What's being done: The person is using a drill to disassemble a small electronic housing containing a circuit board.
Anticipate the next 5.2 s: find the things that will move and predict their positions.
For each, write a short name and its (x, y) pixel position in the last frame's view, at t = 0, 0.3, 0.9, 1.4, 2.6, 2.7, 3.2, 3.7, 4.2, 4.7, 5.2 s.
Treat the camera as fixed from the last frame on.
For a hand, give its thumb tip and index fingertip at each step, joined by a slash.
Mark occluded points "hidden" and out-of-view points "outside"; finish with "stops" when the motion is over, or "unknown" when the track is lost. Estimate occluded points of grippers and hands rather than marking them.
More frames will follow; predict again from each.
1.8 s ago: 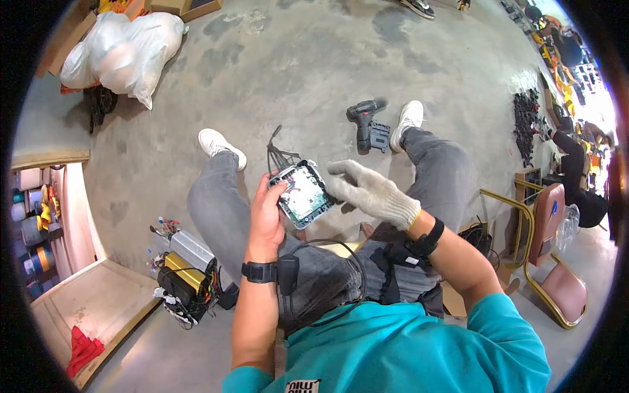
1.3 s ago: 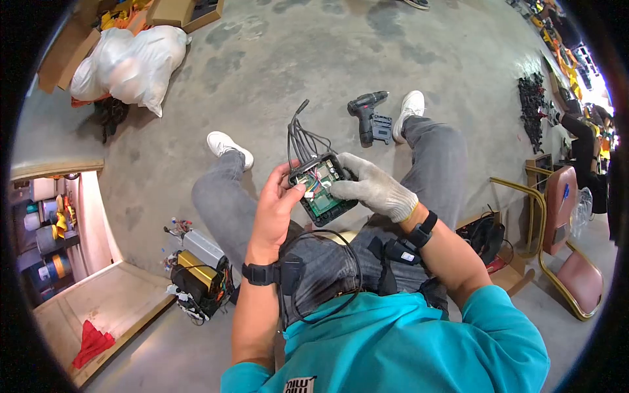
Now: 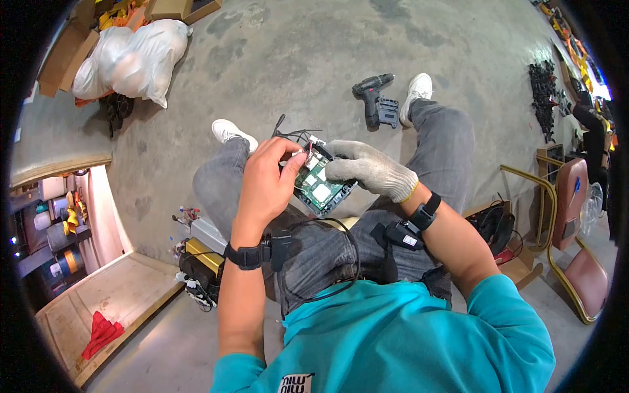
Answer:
black electronic housing with cables: (319, 179) (314, 178) (313, 179) (318, 174) (320, 175) (321, 175) (321, 175) (324, 177) (334, 182) (330, 183) (335, 193)
green circuit board: (318, 183) (313, 180) (313, 182) (318, 176) (320, 179) (321, 179) (321, 179) (325, 180) (336, 185) (326, 184) (320, 202)
left hand: (299, 156)/(294, 151) (284, 143)/(280, 148) (271, 141)/(275, 146) (280, 161)/(271, 154) (297, 174)/(289, 161) (296, 173)/(288, 159) (296, 171)/(290, 163) (314, 171)/(307, 153) (325, 180)/(319, 170) (314, 183)/(309, 175) (319, 198)/(313, 188)
right hand: (328, 171)/(319, 165) (326, 177)/(318, 173) (332, 177)/(307, 145) (330, 173)/(316, 143) (330, 174)/(314, 139) (330, 173)/(313, 138) (329, 170)/(314, 137) (328, 163)/(316, 138) (328, 159)/(314, 144) (327, 160)/(314, 143) (326, 177)/(317, 155)

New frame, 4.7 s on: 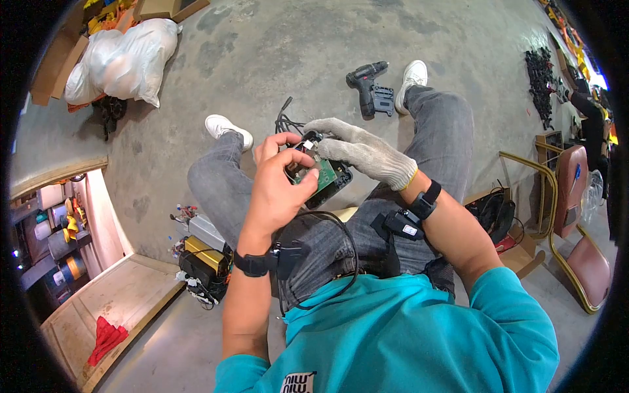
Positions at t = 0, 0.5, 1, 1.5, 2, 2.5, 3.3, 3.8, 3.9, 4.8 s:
black electronic housing with cables: (324, 173) (331, 183) (323, 182) (322, 182) (323, 182) (321, 178) (313, 175) stops
green circuit board: (320, 175) (315, 193) (295, 168) (275, 168) (277, 162) (278, 149) (279, 136) (278, 135) (278, 133) (284, 131)
left hand: (308, 174)/(303, 166) (314, 190)/(307, 180) (299, 176)/(297, 163) (253, 156)/(264, 156) (259, 161)/(262, 150) (241, 161)/(248, 150) (295, 191)/(295, 161) (292, 191)/(294, 159) (292, 189)/(292, 158) (296, 183)/(291, 157)
right hand: (321, 150)/(307, 133) (321, 167)/(311, 145) (323, 165)/(311, 143) (323, 168)/(312, 149) (325, 166)/(307, 146) (326, 159)/(309, 139) (323, 158)/(308, 133) (321, 157)/(308, 135) (323, 152)/(310, 135) (322, 138)/(314, 149)

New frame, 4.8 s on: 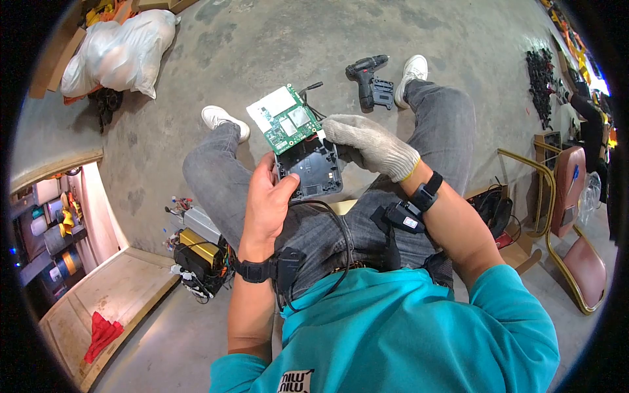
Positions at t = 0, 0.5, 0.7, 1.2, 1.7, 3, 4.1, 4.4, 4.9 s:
left hand: (295, 173)/(291, 146) (296, 173)/(292, 146) (296, 173)/(292, 147) (296, 172)/(290, 147) (297, 172)/(292, 149) (251, 157)/(263, 137) (263, 146)/(264, 138) (263, 145)/(266, 138) (266, 150)/(271, 140)
right hand: (324, 127)/(314, 138) (322, 133)/(314, 140) (322, 132)/(315, 140) (322, 138)/(315, 136) (323, 138)/(314, 136) (322, 144)/(315, 139) stops

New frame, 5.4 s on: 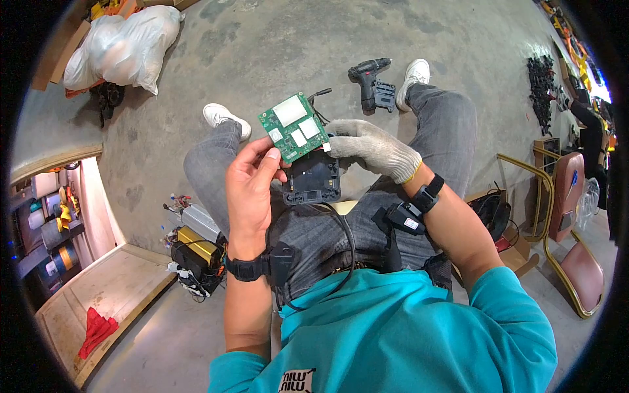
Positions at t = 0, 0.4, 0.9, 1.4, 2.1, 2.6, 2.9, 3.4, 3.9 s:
green circuit board: (293, 128) (293, 128) (294, 129) (294, 129) (294, 131) (293, 133) (295, 139) stops
left hand: (274, 151)/(278, 137) (275, 151)/(278, 139) (277, 153)/(281, 142) (279, 151)/(282, 145) (279, 151)/(281, 145) (278, 146)/(280, 149) (278, 144)/(282, 154) (281, 146)/(282, 156) (273, 145)/(278, 159)

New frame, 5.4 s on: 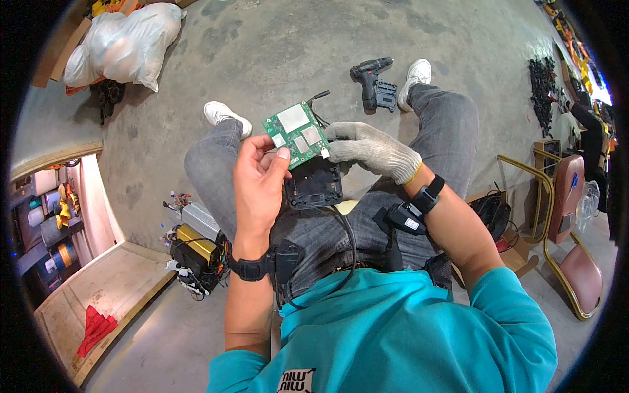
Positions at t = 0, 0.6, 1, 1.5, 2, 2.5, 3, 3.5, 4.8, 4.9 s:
left hand: (284, 149)/(278, 137) (279, 148)/(274, 133) (280, 149)/(276, 135) (284, 152)/(278, 133) (284, 153)/(278, 133) (292, 156)/(278, 126) (298, 161)/(270, 121) (294, 160)/(267, 121) (291, 162)/(273, 125) (289, 162)/(273, 125)

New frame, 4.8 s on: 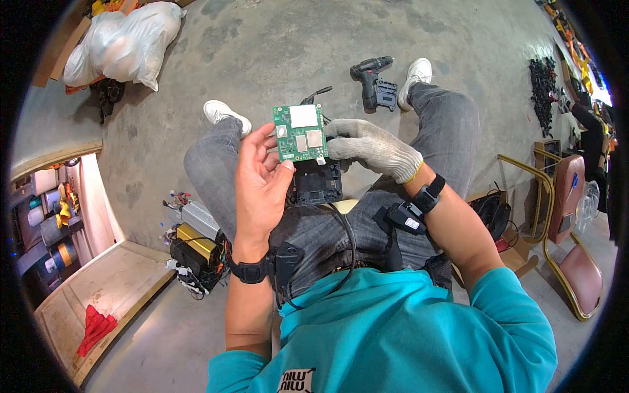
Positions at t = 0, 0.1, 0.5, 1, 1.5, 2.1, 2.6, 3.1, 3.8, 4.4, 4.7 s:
black electronic housing with cables: (316, 175) (316, 175) (316, 175) (316, 176) (315, 176) (316, 178) (314, 170) (316, 170) (316, 159) stops
green circuit board: (300, 133) (300, 133) (300, 133) (300, 134) (299, 136) (299, 150) (300, 152) (296, 158) (305, 168) (308, 169) (313, 173)
left hand: (290, 161)/(273, 123) (289, 161)/(273, 123) (289, 161)/(273, 126) (285, 159)/(274, 126) (282, 157)/(269, 127) (286, 166)/(285, 146) (292, 167)/(292, 145) (274, 171)/(278, 158) (274, 179)/(279, 159) (277, 176)/(277, 160) (269, 164)/(275, 154)
right hand: (327, 150)/(315, 140) (327, 150)/(315, 140) (327, 150)/(317, 143) (328, 149)/(315, 141) (328, 150)/(315, 142) (326, 155)/(316, 146) (328, 149)/(319, 140) (328, 148)/(320, 137) (329, 142)/(323, 130) (329, 140)/(322, 129) (333, 138)/(320, 125)

